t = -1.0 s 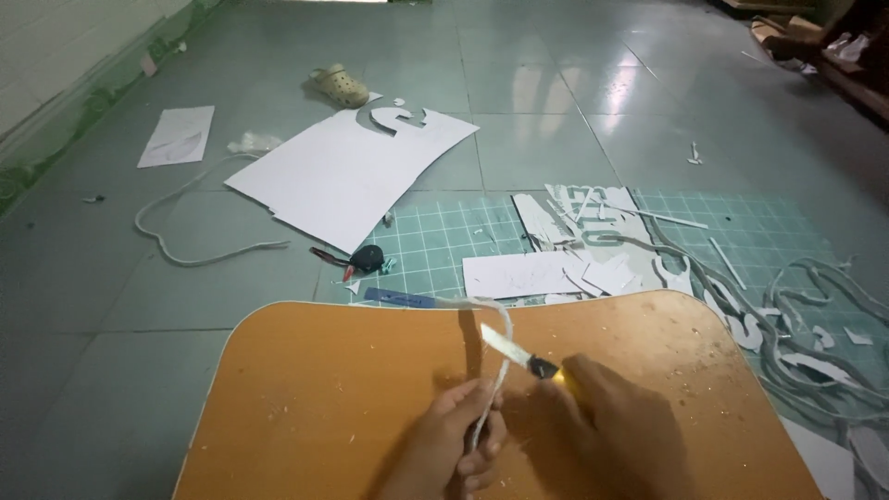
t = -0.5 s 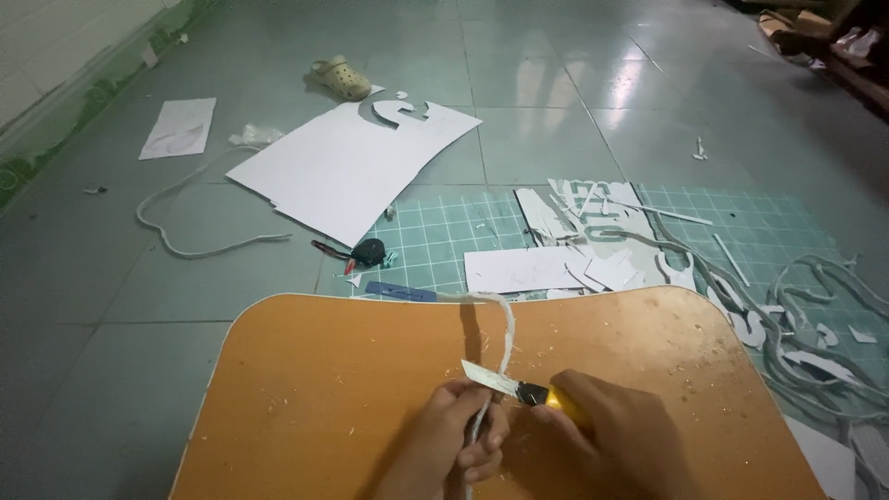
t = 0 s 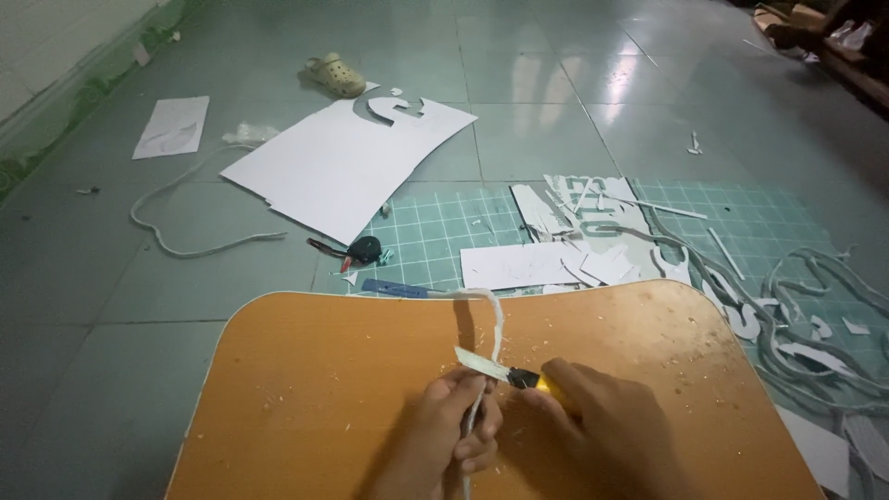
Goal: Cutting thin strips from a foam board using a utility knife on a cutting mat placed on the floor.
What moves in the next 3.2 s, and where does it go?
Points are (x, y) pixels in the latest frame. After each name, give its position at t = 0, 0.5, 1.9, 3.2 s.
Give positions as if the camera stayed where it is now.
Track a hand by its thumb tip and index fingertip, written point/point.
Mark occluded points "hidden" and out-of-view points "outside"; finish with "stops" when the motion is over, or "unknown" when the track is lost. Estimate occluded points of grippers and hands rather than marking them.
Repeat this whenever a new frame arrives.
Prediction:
right hand: (527, 391)/(560, 419) (529, 379)/(560, 419) (534, 393)/(552, 400) (540, 385)/(553, 387)

